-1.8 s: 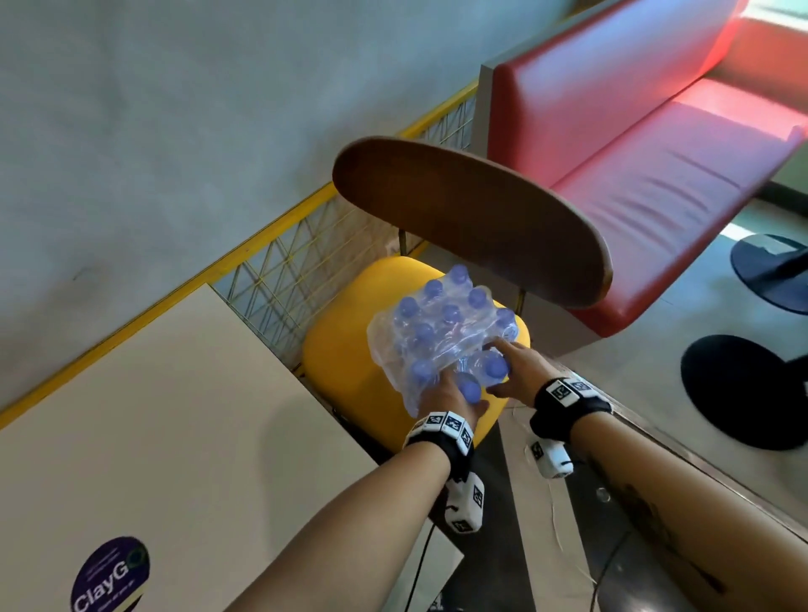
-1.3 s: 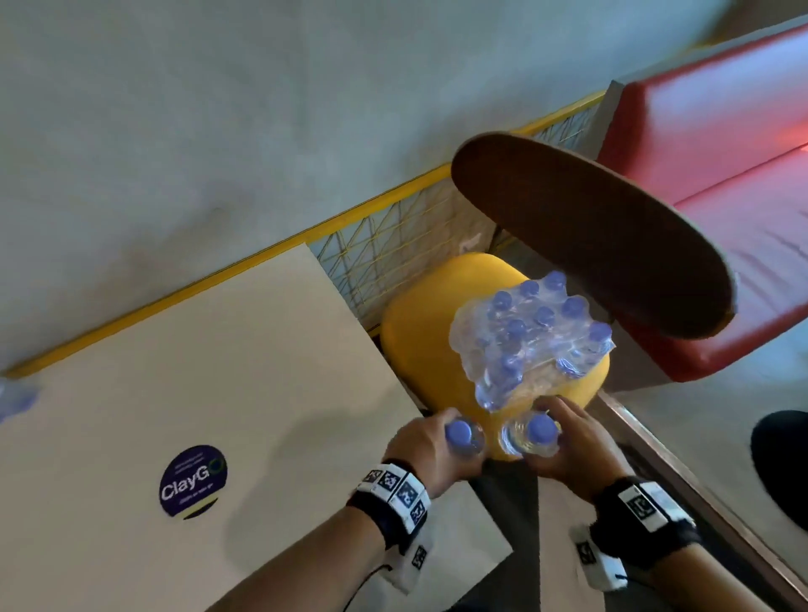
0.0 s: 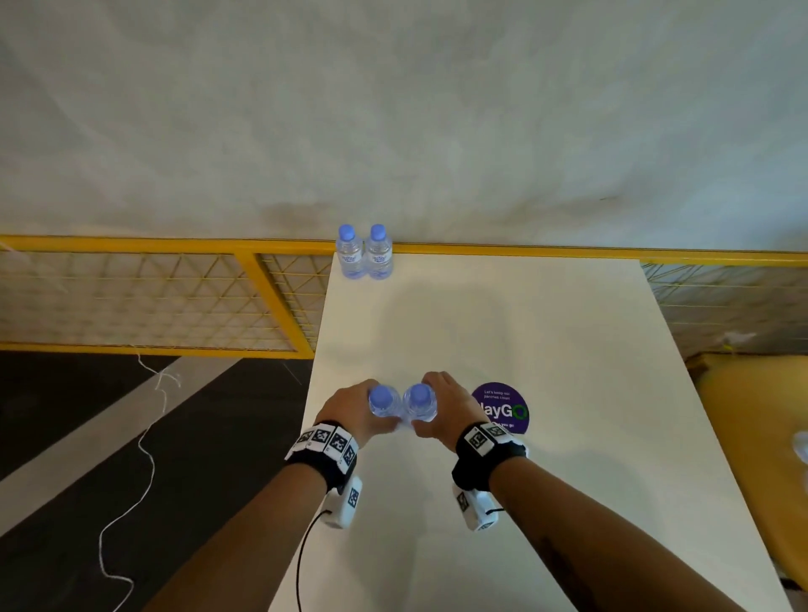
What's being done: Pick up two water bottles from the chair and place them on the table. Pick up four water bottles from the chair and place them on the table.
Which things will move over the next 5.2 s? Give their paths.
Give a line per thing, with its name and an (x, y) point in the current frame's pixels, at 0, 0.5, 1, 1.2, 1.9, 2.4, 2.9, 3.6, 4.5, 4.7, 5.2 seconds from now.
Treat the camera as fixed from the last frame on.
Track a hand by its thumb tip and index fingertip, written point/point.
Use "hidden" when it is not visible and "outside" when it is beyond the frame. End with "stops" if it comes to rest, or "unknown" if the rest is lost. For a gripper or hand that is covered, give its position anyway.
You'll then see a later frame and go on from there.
small blue-capped water bottle: hidden hidden hidden hidden outside outside outside (700, 503) (386, 451) stops
small blue-capped water bottle: hidden hidden hidden hidden outside outside outside outside (427, 452) (423, 446) (423, 443)
left hand: (402, 423)/(386, 407) (406, 433)/(352, 372) (690, 527)/(668, 516) outside outside outside outside (696, 529)/(658, 484) (398, 461)/(366, 419) (392, 452)/(367, 418) (401, 463)/(365, 414)
right hand: (415, 425)/(423, 395) (432, 440)/(454, 388) (744, 519)/(747, 514) outside outside outside outside outside (426, 477)/(435, 445) (420, 467)/(432, 440) (419, 467)/(432, 432)

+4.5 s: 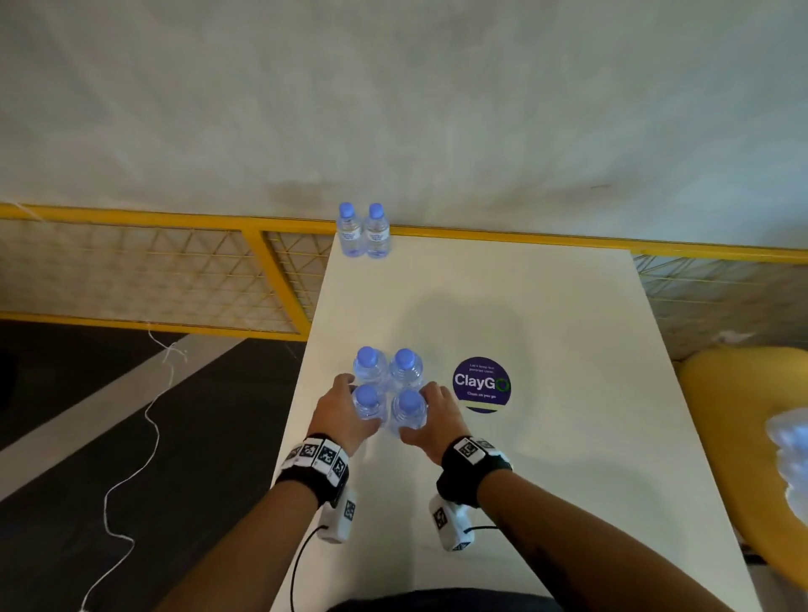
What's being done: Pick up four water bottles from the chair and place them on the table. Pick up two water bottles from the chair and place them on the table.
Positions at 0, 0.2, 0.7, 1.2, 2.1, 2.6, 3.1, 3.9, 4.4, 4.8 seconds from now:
small blue-capped water bottle: (369, 403) (367, 399) (365, 399) (397, 405) stops
small blue-capped water bottle: hidden hidden hidden hidden hidden outside (754, 454) (450, 373) (446, 370) (443, 369)
small blue-capped water bottle: hidden hidden hidden hidden hidden outside outside (472, 416) (454, 408) (441, 408)
left hand: (382, 417)/(354, 379) (377, 409)/(356, 378) (384, 418)/(354, 375) (471, 483)/(448, 473) outside outside (780, 479)/(740, 437) (453, 397)/(450, 369) (430, 382)/(440, 366) (425, 379)/(445, 364)
right hand: (405, 431)/(417, 404) (401, 422)/(414, 399) (400, 423)/(416, 394) (565, 473)/(571, 457) outside outside outside (465, 439)/(468, 403) (444, 432)/(453, 392) (430, 427)/(446, 394)

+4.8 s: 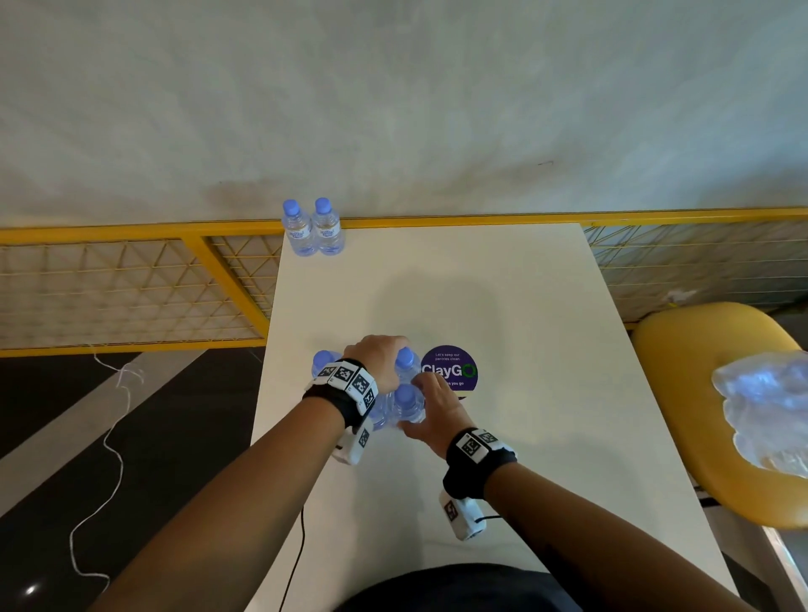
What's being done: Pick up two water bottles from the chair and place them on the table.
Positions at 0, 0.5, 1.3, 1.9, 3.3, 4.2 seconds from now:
small blue-capped water bottle: hidden hidden hidden outside (503, 370) (450, 368)
small blue-capped water bottle: hidden hidden hidden outside (528, 422) (444, 408)
left hand: (388, 377)/(408, 359) (439, 347)/(451, 328) outside (805, 433)/outside (499, 382)/(483, 352) (452, 381)/(440, 356)
right hand: (399, 425)/(412, 389) (445, 438)/(453, 396) outside outside (522, 446)/(529, 415) (442, 430)/(449, 393)

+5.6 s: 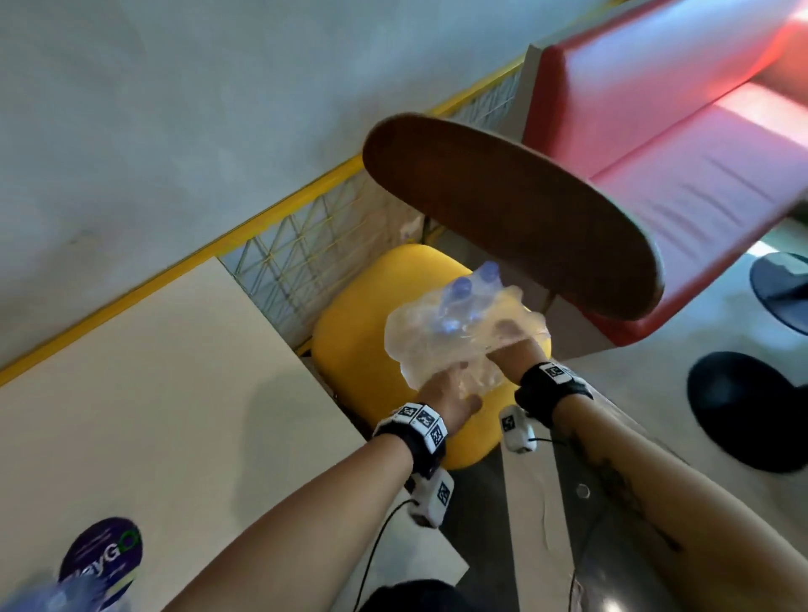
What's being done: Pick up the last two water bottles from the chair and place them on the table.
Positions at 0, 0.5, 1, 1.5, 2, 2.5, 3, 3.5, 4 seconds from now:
small blue-capped water bottle: (456, 304) (456, 304) (445, 321) (452, 377) (272, 498) (69, 585) (58, 594) (76, 583) (68, 596)
small blue-capped water bottle: (484, 284) (484, 284) (484, 287) (502, 362) (471, 493) outside outside outside outside

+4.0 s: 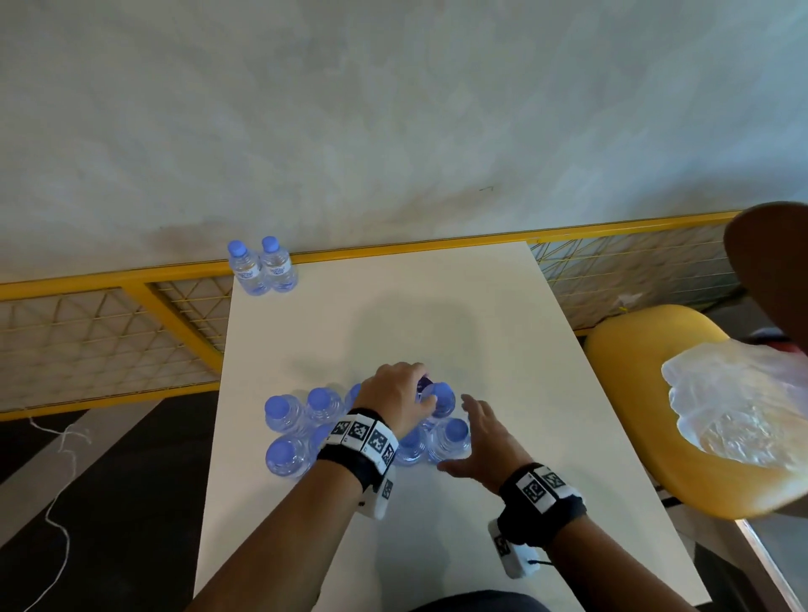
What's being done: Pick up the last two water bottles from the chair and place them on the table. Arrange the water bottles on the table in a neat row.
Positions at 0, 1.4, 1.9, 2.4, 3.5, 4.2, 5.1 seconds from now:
small blue-capped water bottle: (285, 414) (253, 335) (255, 307) (252, 296) (246, 290) stops
small blue-capped water bottle: (324, 405) (324, 405) (324, 405) (324, 405) (321, 406) (314, 390) (306, 264)
small blue-capped water bottle: (288, 456) (280, 326) (282, 304) (276, 288) (273, 282) stops
small blue-capped water bottle: (323, 442) (323, 442) (323, 442) (323, 442) (323, 439) (317, 436) (313, 293)
left hand: (434, 396)/(426, 382) (231, 321)/(242, 307) (239, 296)/(246, 285) (242, 273)/(246, 264) (320, 408)/(327, 393) (311, 386)/(308, 375) (302, 256)/(304, 252)
right hand: (440, 468)/(465, 398) (268, 304)/(274, 297) (278, 288)/(281, 286) (272, 272)/(267, 264) (330, 426)/(324, 421) (318, 422)/(318, 410) (311, 280)/(312, 281)

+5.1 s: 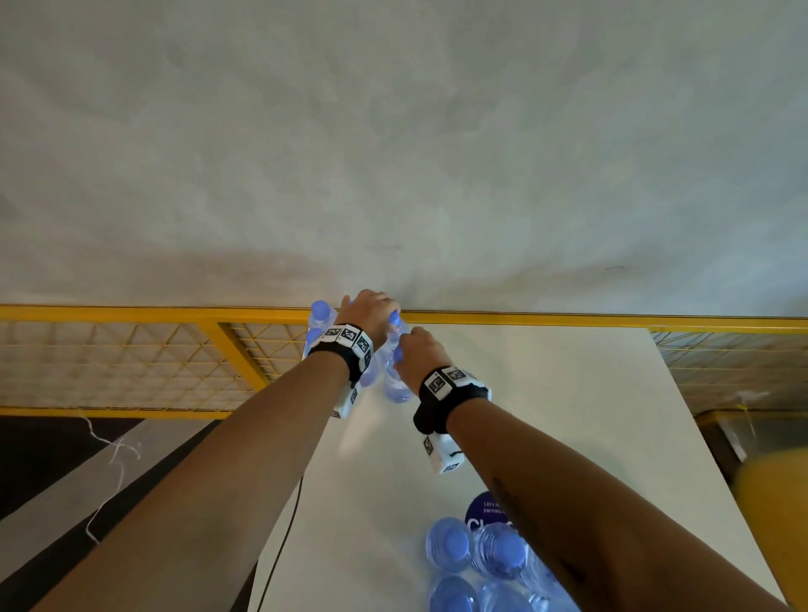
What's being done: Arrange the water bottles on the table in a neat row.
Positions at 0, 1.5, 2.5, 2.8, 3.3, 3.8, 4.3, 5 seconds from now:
small blue-capped water bottle: (449, 544) (449, 544) (446, 448) (433, 355) (424, 326) (424, 325) (427, 335) (427, 335)
small blue-capped water bottle: (453, 597) (453, 597) (444, 539) (445, 422) (426, 371) stops
small blue-capped water bottle: (504, 601) (504, 601) (504, 601) (504, 601) (504, 601) (504, 601) (504, 601) outside
left hand: (389, 325)/(391, 321) (455, 525)/(463, 518) (442, 436)/(450, 413) (432, 343)/(440, 327) (420, 324)/(430, 319) (418, 325)/(427, 322) (482, 444)/(481, 428) (517, 578)/(515, 544)
right hand: (399, 361)/(398, 360) (449, 600)/(445, 556) (458, 545)/(462, 538) (449, 413)/(451, 406) (429, 351)/(428, 353) (426, 358)/(427, 348) (476, 503)/(479, 480) outside/(513, 603)

